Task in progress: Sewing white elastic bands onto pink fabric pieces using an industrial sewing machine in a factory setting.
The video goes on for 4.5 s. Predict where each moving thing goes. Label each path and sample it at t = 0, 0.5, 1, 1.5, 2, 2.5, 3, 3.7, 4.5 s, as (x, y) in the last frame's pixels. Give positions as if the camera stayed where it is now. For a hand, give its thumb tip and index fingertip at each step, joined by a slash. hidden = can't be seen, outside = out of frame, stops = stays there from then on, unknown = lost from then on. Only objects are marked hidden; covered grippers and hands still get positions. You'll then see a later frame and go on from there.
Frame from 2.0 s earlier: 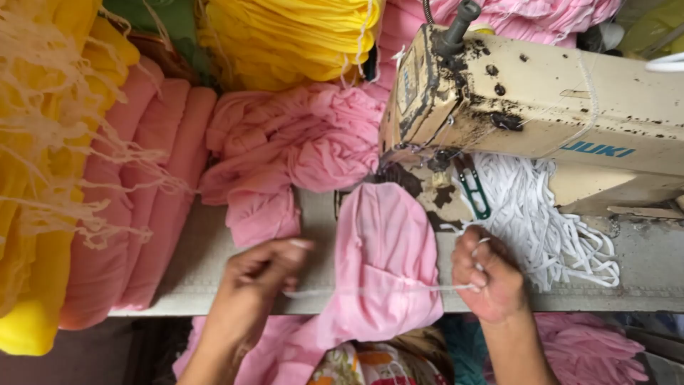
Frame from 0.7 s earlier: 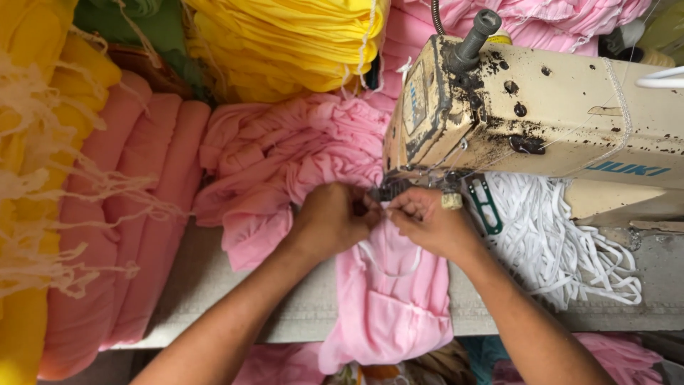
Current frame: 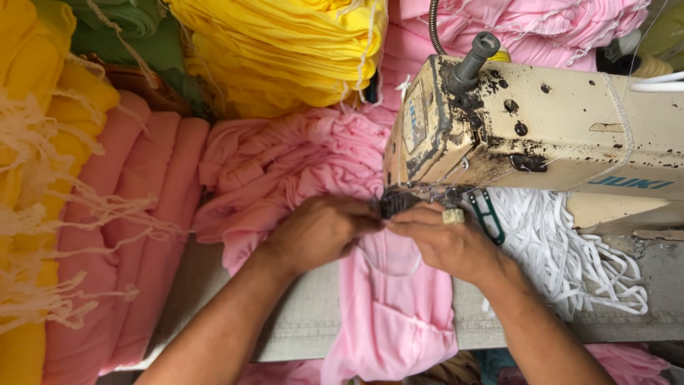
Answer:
pink fabric piece: (395, 302) (395, 302) (395, 304) (397, 307) (351, 293) (352, 298) (352, 297) (357, 280) (339, 305)
white elastic band: (391, 273) (393, 255) (388, 245) (382, 236) (377, 226) (381, 242) (382, 242) (379, 234) hidden
green thread snips: (486, 217) (486, 217) (486, 217) (486, 217) (480, 206) (449, 206) (417, 206) (479, 210) (479, 210)
left hand: (359, 240)/(379, 229) (370, 218)/(379, 210) (416, 237)/(405, 185) (418, 245)/(402, 195) (373, 229)/(387, 214) (383, 231)/(396, 226) (384, 231)/(398, 225) (368, 370)/(362, 327) (341, 283)/(342, 271)
right hand: (413, 231)/(393, 233) (416, 223)/(393, 216) (614, 208)/(624, 213) (667, 228)/(648, 223) (483, 203)/(487, 192) (505, 199)/(508, 205) (422, 220)/(428, 210) (414, 281)/(406, 264) (406, 375)/(400, 366)

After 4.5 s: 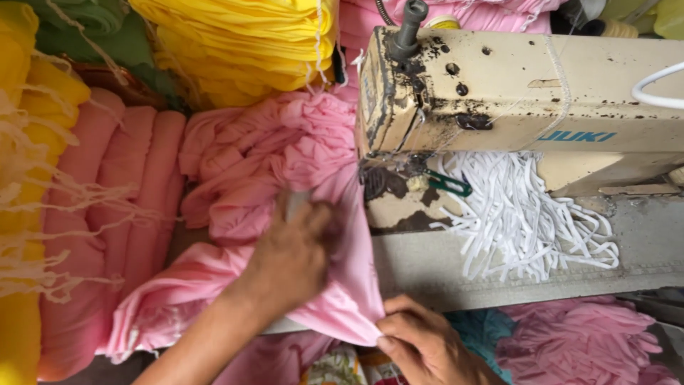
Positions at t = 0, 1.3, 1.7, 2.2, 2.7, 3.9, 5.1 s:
pink fabric piece: (321, 283) (309, 272) (302, 242) (284, 257) (300, 267) (300, 244) (300, 263)
left hand: (323, 264)/(325, 253) (348, 235)/(369, 213) (320, 212)/(331, 197) (379, 226)/(367, 210) (379, 355)/(388, 320) (335, 211)/(350, 196) (373, 346)/(388, 322)
right hand: (383, 339)/(378, 332) (378, 282)/(367, 276) (364, 211)/(357, 211) (362, 317)/(367, 310) (387, 307)/(388, 256) (370, 221)/(361, 219) (391, 313)/(375, 298)

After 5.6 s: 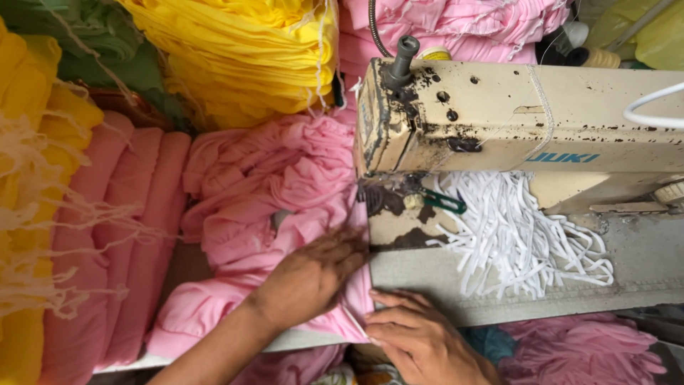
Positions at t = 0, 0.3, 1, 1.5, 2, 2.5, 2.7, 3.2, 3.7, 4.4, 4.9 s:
pink fabric piece: (278, 265) (272, 252) (300, 284) (282, 281) (294, 281) (305, 287) (314, 285) (308, 284) (293, 279) (298, 258) (285, 269)
left hand: (344, 277)/(370, 254) (352, 245)/(369, 224) (375, 336)/(369, 302) (345, 283)/(368, 259) (339, 283)/(354, 267) outside/(373, 373) outside/(392, 359) (391, 379)/(361, 372) (342, 284)/(368, 261) (322, 258)/(337, 253) (350, 282)/(361, 241)
right hand: (375, 339)/(367, 335) (375, 293)/(366, 290) (367, 365)/(362, 328) outside (384, 342)/(371, 339) (396, 327)/(391, 286) (395, 334)/(390, 290) (383, 339)/(379, 336) (381, 344)/(371, 344) (368, 242)/(359, 241) (387, 345)/(377, 337)

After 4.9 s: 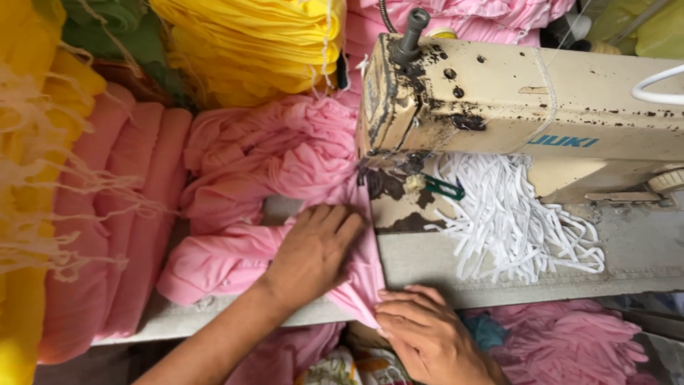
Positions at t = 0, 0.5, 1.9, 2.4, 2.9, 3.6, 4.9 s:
pink fabric piece: (283, 251) (278, 240) (259, 215) stops
pink fabric piece: hidden hidden (259, 347) (241, 377) outside (369, 280) (358, 254)
left hand: (348, 265)/(360, 225) (334, 258)/(371, 230) (298, 379)/(322, 376) (335, 345)/(333, 337) outside (355, 201)/(358, 193) (379, 300)/(385, 256)
right hand: (384, 326)/(374, 318) (373, 318)/(366, 311) (365, 382)/(354, 371) (338, 357)/(330, 318) outside (386, 202)/(396, 203) (384, 289)/(374, 283)

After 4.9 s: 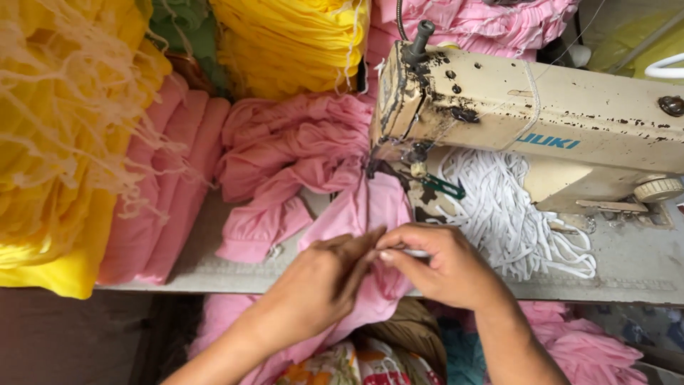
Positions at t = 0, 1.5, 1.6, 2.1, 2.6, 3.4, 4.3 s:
pink fabric piece: (363, 241) (363, 241) (363, 241) (360, 258) (368, 265) (366, 257) (365, 249)
white elastic band: (401, 253) (358, 297) (357, 293) (360, 243) (367, 250) (371, 225) (376, 208)
left hand: (376, 261)/(385, 227) (362, 259)/(371, 232) (359, 250)/(368, 227) (370, 177)/(365, 176) (365, 194)/(362, 186) (359, 191)/(368, 185) (370, 177)/(371, 164)
right hand: (382, 259)/(374, 254) (368, 260)/(369, 252) (365, 255)/(370, 244) (379, 186)/(378, 183) (381, 203)/(383, 196) (397, 195)/(380, 192) (530, 215)/(533, 212)

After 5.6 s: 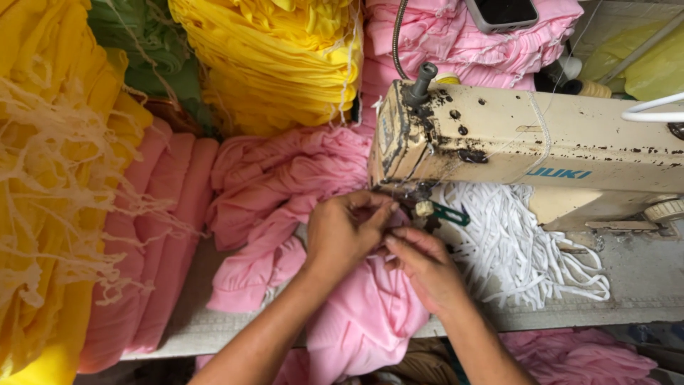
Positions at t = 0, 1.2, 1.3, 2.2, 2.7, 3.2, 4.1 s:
green thread snips: (449, 214) (449, 214) (449, 214) (397, 214) hidden hidden hidden
pink fabric piece: (366, 305) (371, 277) (372, 271) (367, 268) (368, 266) (371, 270) (372, 271)
white elastic band: (383, 246) (397, 224) (394, 222) (373, 239) (377, 247) stops
left hand: (390, 208)/(391, 198) (389, 241)/(385, 241) (382, 227)/(374, 227) (365, 209)/(373, 200) (358, 198)/(364, 192) stops
right hand: (389, 240)/(383, 235) (414, 261)/(401, 262) (422, 233)/(417, 221) (397, 227)/(401, 219) (381, 203)/(395, 182) (392, 200)/(384, 192) (389, 200)/(384, 186)

